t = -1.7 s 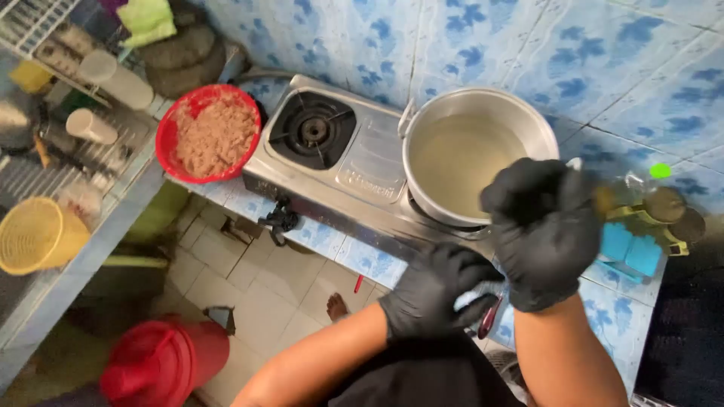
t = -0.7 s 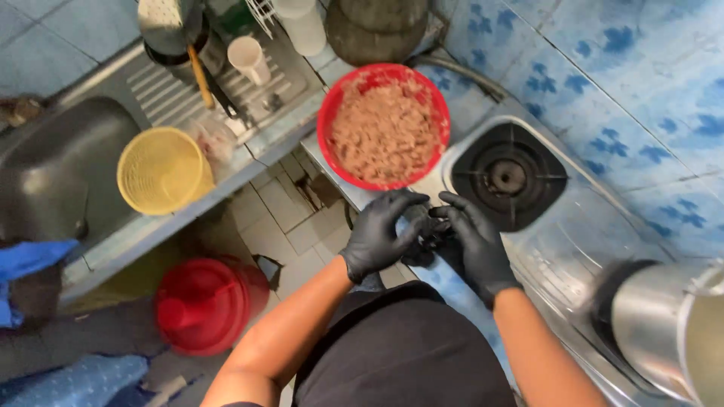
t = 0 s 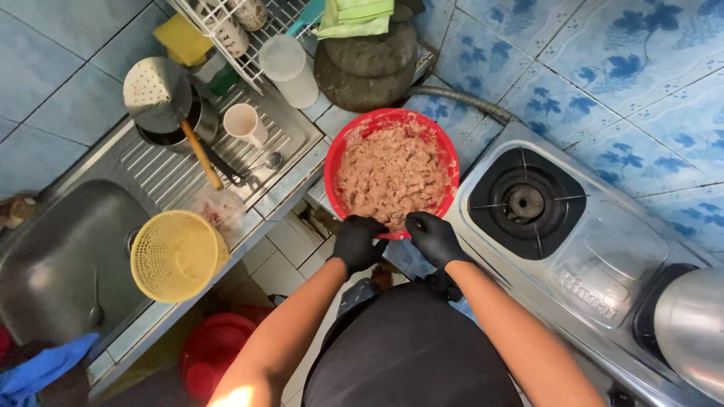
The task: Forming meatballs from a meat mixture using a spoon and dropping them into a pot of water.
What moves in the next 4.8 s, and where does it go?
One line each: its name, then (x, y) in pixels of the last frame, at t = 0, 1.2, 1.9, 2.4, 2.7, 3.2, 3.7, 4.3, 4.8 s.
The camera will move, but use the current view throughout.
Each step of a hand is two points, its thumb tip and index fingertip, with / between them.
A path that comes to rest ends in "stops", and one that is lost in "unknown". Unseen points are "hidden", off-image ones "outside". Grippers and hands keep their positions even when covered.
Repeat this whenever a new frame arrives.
red plastic bowl of meat mixture: (391, 173) (382, 160) (538, 187) (559, 206) (572, 209) (560, 208) stops
metal spoon: hidden (544, 268) (544, 268) (544, 268) (544, 268) (552, 267) (627, 254) (570, 254) (565, 268)
left hand: (386, 242)/(384, 234) (318, 158)/(313, 162) (458, 162)/(450, 160) (488, 179)/(478, 182) (514, 186)/(500, 159) (534, 244)/(560, 215) (560, 239)/(575, 210) (615, 246)/(600, 256) (591, 207)/(588, 216)
right hand: (406, 222)/(405, 220) (404, 206)/(411, 201) (545, 260)/(557, 253) (576, 273)/(585, 265) (612, 294)/(624, 297) (582, 275)/(577, 269) outside/(697, 284) (594, 290)/(581, 294) (598, 318)/(583, 315)

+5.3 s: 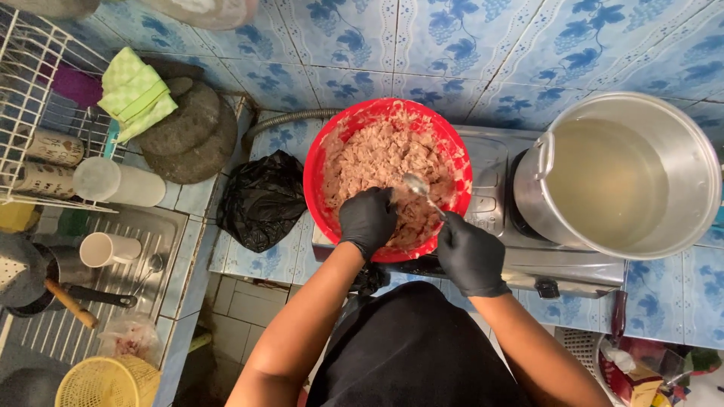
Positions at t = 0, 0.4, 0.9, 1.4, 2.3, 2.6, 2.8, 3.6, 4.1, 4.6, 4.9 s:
metal spoon: (427, 197) (411, 211) (445, 197) (446, 205) (442, 201) (442, 200) (439, 198) (439, 202) (423, 210) (423, 203) (421, 202)
raw meatball: hidden hidden hidden hidden hidden (408, 188) (408, 197) (393, 192) (383, 189) (378, 202) (386, 199)
left hand: (397, 210)/(390, 202) (386, 205)/(379, 203) (396, 214)/(398, 193) (405, 202)/(406, 188) (409, 209)/(407, 186) (409, 203)/(406, 174) (408, 215)/(407, 175) (405, 209)/(411, 183) (385, 184)/(385, 166) (369, 182)/(383, 177) (378, 173)/(383, 166)
right hand: (445, 230)/(441, 220) (436, 241)/(427, 225) (469, 236)/(461, 212) (471, 235)/(459, 216) (472, 223)/(460, 206) (470, 224)/(458, 205) (472, 223)/(459, 205) (470, 227)/(458, 207) (448, 234)/(439, 221) (463, 227)/(444, 211) (463, 233)/(443, 213)

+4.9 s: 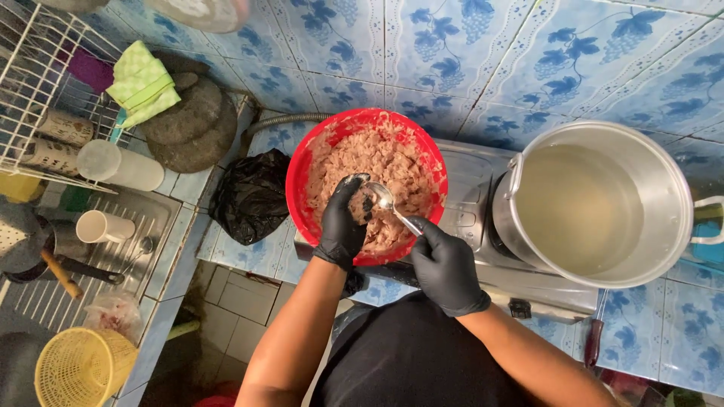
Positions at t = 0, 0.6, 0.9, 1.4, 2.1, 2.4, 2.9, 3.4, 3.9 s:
metal spoon: (394, 210) (407, 190) (392, 207) (395, 205) (425, 184) (405, 210) (425, 211) (421, 207) (421, 216)
raw meatball: (361, 205) (372, 194) (371, 196) (366, 202) (383, 191) (378, 200) (394, 196) (390, 209) (372, 220)
left hand: (355, 179)/(361, 173) (361, 170)/(379, 166) (352, 167)/(377, 162) (341, 161)/(376, 156) (353, 161)/(392, 147) (350, 158)/(404, 144) (362, 157)/(412, 148) (383, 167)/(425, 177) (388, 159)/(407, 195)
right hand: (423, 243)/(406, 222) (445, 236)/(427, 213) (431, 246)/(412, 226) (429, 242)/(411, 223) (458, 232)/(443, 209) (435, 253)/(421, 227) (446, 261)/(437, 224) (468, 243)/(449, 225) (471, 242)/(455, 232)

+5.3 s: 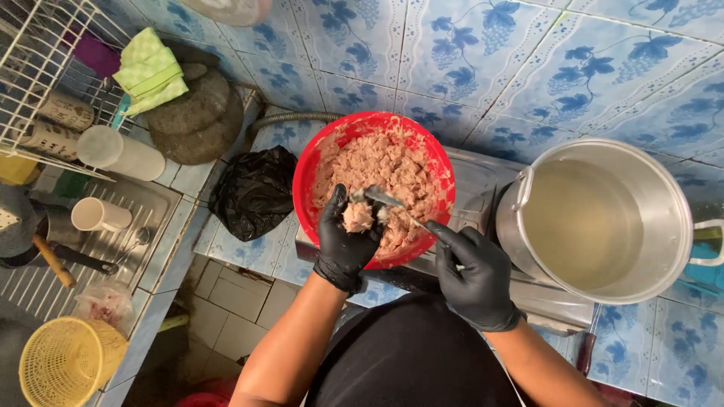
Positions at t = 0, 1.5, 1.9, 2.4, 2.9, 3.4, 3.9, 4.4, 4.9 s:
metal spoon: (402, 209) (428, 235) (418, 239) (436, 223) (450, 236) (432, 248) (425, 245) (431, 228) (443, 231)
raw meatball: (358, 216) (393, 221) (390, 246) (383, 235) (410, 215) (406, 226) (400, 240) (407, 219) (416, 221)
left hand: (349, 185)/(375, 188) (381, 191)/(422, 182) (403, 195)/(423, 228) (378, 207)/(392, 217) (399, 176)/(408, 198) (370, 181)/(424, 172) (357, 182)/(422, 165) (346, 187)/(405, 148) (373, 185)/(423, 174)
right hand: (444, 242)/(430, 229) (456, 254)/(443, 242) (463, 251)/(449, 249) (483, 251)/(465, 237) (508, 267)/(497, 254) (479, 276)/(471, 254) (478, 274)/(464, 253) (457, 285)/(451, 251) (468, 284)/(460, 250)

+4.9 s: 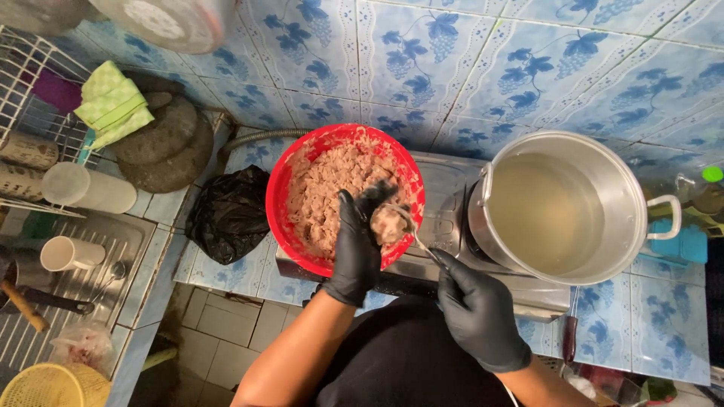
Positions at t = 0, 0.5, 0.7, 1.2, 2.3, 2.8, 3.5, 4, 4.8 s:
metal spoon: (414, 232) (410, 228) (412, 223) (408, 242) (565, 220) (552, 208) (549, 205) (567, 203) (393, 229)
raw meatball: (388, 225) (380, 235) (381, 227) (385, 225) (541, 198) (535, 202) (533, 199) (539, 206) hidden
left hand: (342, 194)/(391, 179) (366, 199)/(392, 196) (373, 206)/(399, 189) (334, 192)/(392, 180) (358, 209)/(356, 191) (383, 207)/(386, 197) (385, 207)/(387, 198) (420, 210)/(424, 200) (335, 210)/(337, 201)
right hand: (443, 280)/(432, 248) (455, 270)/(434, 241) (454, 263)/(435, 238) (439, 281)/(427, 251) (591, 241)/(580, 233) (567, 226)/(562, 212) (568, 227)/(559, 211) (591, 227)/(582, 217) (399, 254)/(402, 252)

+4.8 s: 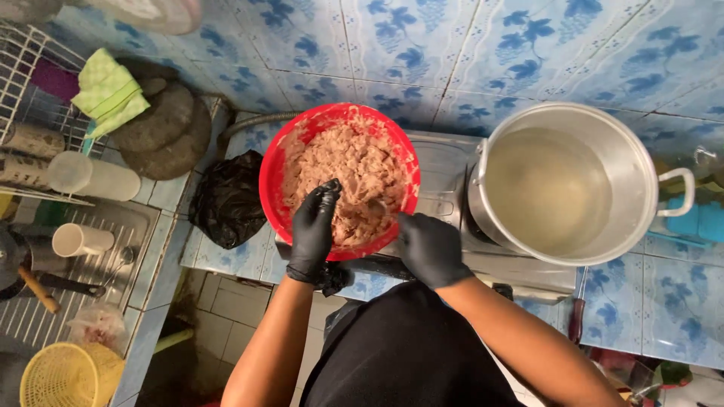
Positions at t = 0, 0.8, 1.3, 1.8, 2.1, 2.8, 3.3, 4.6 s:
metal spoon: (389, 211) hidden hidden hidden (366, 228) (366, 209) (364, 206) (361, 214)
left hand: (329, 192)/(331, 183) (350, 223)/(351, 198) (349, 223)/(349, 198) (348, 223)/(348, 200) (345, 219)/(345, 202) (342, 219)/(342, 203) (344, 226)/(338, 194) (337, 213)/(338, 196)
right hand: (396, 237)/(399, 234) (498, 303)/(493, 307) (502, 294)/(500, 313) (432, 275)/(428, 274) (378, 239)/(386, 219) (374, 225)/(389, 229) (372, 221)/(378, 225) (371, 223)/(372, 229)

